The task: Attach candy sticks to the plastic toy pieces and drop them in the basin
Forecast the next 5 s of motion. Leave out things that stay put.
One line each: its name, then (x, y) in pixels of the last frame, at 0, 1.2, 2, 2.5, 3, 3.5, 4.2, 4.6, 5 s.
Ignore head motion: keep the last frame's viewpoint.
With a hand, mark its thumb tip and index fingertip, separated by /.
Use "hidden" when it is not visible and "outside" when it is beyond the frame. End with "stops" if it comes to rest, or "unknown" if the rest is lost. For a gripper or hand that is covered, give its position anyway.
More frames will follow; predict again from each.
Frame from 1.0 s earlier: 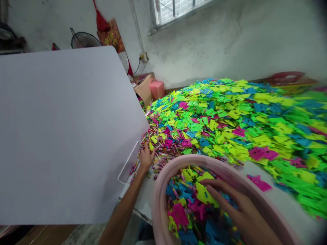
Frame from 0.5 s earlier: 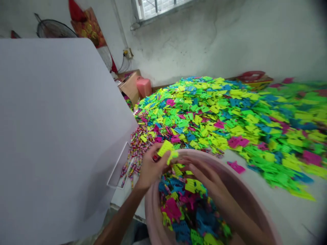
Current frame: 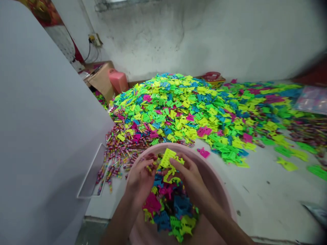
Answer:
yellow plastic toy piece: (169, 159) (170, 167) (172, 168) (173, 169) (175, 171) (175, 175) (173, 173) stops
bunch of wrapped candy sticks: (152, 163) (150, 163) (150, 164) (156, 167) (157, 170) (157, 173) hidden hidden hidden
left hand: (153, 159)/(152, 154) (156, 153)/(161, 157) (152, 155)/(159, 156) (160, 161)/(164, 159) unknown
right hand: (169, 158)/(168, 157) (171, 165)/(168, 164) (172, 167)/(170, 169) (174, 170)/(176, 172) (176, 171)/(178, 172) (177, 174)/(179, 181) (173, 170)/(181, 183) (172, 167)/(183, 181) (171, 169)/(182, 183)

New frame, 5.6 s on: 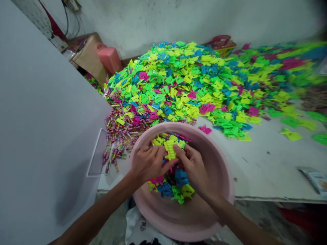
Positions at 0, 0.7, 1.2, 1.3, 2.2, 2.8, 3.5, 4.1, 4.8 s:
pink plastic toy piece: (205, 129) (205, 129) (206, 128) (207, 126) (182, 143) (180, 147) (180, 147) (178, 149) (175, 149)
left hand: (174, 160)/(162, 157) (143, 143)/(143, 147) (140, 146)/(143, 150) (141, 146)/(144, 149) (168, 140)/(170, 138) (167, 141)/(170, 141) (167, 147)/(168, 140) (168, 149)/(168, 145) (175, 157)/(165, 143)
right hand: (172, 145)/(182, 156) (194, 137)/(189, 143) (201, 127)/(206, 126) (201, 126)/(205, 125) (182, 144)/(183, 141) (180, 146)/(183, 149) (181, 148)/(182, 152) (180, 147)/(182, 156) (174, 146)/(176, 148)

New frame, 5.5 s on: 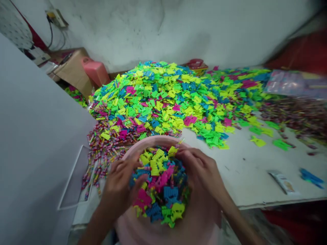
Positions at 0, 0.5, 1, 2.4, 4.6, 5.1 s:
yellow plastic toy piece: hidden hidden (178, 129) (166, 155) (178, 165) (176, 168)
bunch of wrapped candy sticks: hidden hidden (111, 145) (129, 148) (149, 168) (148, 173)
left hand: (142, 173)/(142, 156) (121, 160)/(124, 157) (118, 140)/(118, 143) (138, 145)/(137, 147) (157, 163)/(157, 164) (160, 169)/(162, 166)
right hand: (184, 151)/(180, 153) (177, 139)/(179, 132) (178, 126)/(179, 124) (160, 151)/(158, 148) (173, 150)/(163, 158) (177, 155)/(160, 161)

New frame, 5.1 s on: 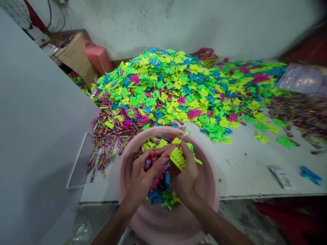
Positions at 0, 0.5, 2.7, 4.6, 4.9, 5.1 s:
yellow plastic toy piece: (181, 157) hidden (171, 164) hidden hidden hidden
green plastic toy piece: hidden hidden hidden hidden (191, 101) (197, 94)
bunch of wrapped candy sticks: (153, 161) (155, 161) (131, 157) hidden hidden hidden
left hand: (165, 157)/(167, 155) (168, 156)/(168, 152) (136, 148)/(142, 147) unknown

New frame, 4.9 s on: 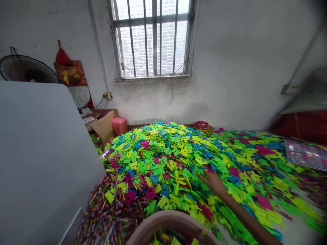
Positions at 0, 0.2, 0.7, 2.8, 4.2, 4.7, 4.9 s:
green plastic toy piece: (201, 174) (207, 169) (195, 179) outside outside outside outside
right hand: (195, 172)/(198, 173) (198, 164)/(201, 168) (191, 183)/(193, 182) (201, 240)/outside outside outside outside

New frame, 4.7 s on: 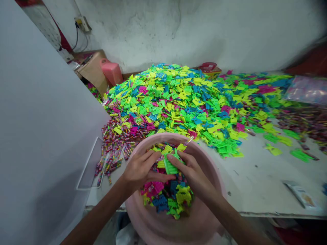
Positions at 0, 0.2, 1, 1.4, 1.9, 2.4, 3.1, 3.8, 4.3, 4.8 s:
pink plastic toy piece: (193, 133) (193, 133) (194, 132) (194, 142) (181, 163) (181, 165) (175, 166) (173, 167) (172, 170) (172, 170)
bunch of wrapped candy sticks: (145, 160) (141, 162) (127, 167) (144, 162) (153, 160) hidden hidden hidden hidden hidden
left hand: (173, 178)/(166, 160) (173, 175)/(167, 168) (133, 160)/(131, 161) (157, 156)/(158, 157) (165, 153)/(168, 153) (167, 162)/(171, 157) (160, 166)/(163, 160) (173, 176)/(163, 168) (138, 156)/(139, 147) (124, 166)/(126, 153)
right hand: (167, 155)/(167, 158) (170, 155)/(167, 158) (193, 126)/(199, 130) (190, 143)/(187, 145) (177, 160)/(176, 165) (176, 161)/(179, 165) (169, 160)/(173, 166) (167, 159)/(172, 168) (201, 138)/(197, 137) (193, 123)/(194, 121)

